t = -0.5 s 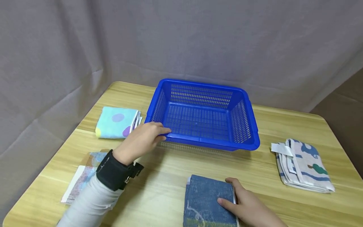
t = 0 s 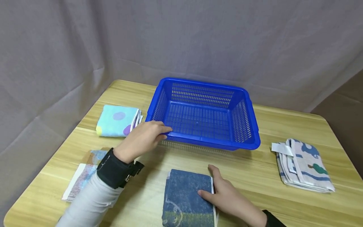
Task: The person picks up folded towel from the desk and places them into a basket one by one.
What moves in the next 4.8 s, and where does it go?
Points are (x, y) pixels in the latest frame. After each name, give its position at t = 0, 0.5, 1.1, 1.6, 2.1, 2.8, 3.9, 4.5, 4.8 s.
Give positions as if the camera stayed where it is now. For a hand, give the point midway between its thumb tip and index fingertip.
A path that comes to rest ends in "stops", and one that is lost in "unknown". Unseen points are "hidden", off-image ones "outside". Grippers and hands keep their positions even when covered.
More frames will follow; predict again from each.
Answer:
dark blue folded towel: (189, 199) (191, 198) (189, 195) (189, 195) (190, 189) (192, 191) (207, 182) (210, 158) (209, 147)
left hand: (176, 132) (173, 154) (176, 197) (177, 197) (177, 187) (183, 176) (189, 153) (193, 133) (193, 125)
right hand: (209, 176) (237, 207) (220, 210) unknown

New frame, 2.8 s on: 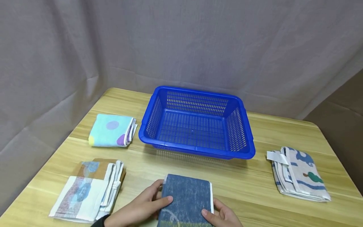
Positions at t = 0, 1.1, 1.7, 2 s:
dark blue folded towel: (187, 203) (201, 195) (204, 169) (203, 157)
left hand: (177, 186) (183, 164) (187, 142) (187, 134)
right hand: (208, 203) (234, 182) (229, 160) (228, 149)

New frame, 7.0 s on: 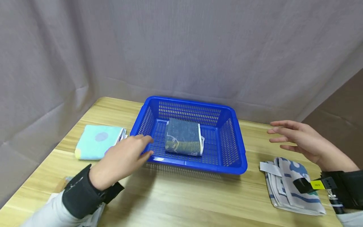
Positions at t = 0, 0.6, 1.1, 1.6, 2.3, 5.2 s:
white towel with blue and green pattern: (293, 185) (293, 185) (294, 186) (284, 191) (269, 200) (179, 217)

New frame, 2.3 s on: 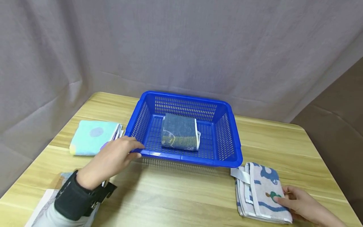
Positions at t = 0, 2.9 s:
white towel with blue and green pattern: (262, 192) (176, 210)
left hand: (149, 151) (153, 160)
right hand: (279, 195) (211, 218)

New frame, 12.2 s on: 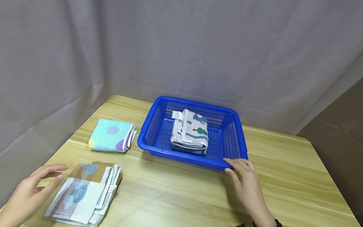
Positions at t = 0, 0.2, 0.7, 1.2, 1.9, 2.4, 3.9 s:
brown and white checked towel: (85, 193) (85, 193) (85, 192) (102, 194) (142, 199) (163, 204) (182, 209)
left hand: (74, 171) (69, 174) (76, 180) (92, 185) (127, 196) (147, 202) (165, 204)
right hand: (231, 163) (231, 163) (231, 163) (231, 163) (231, 163) (231, 163) (213, 205)

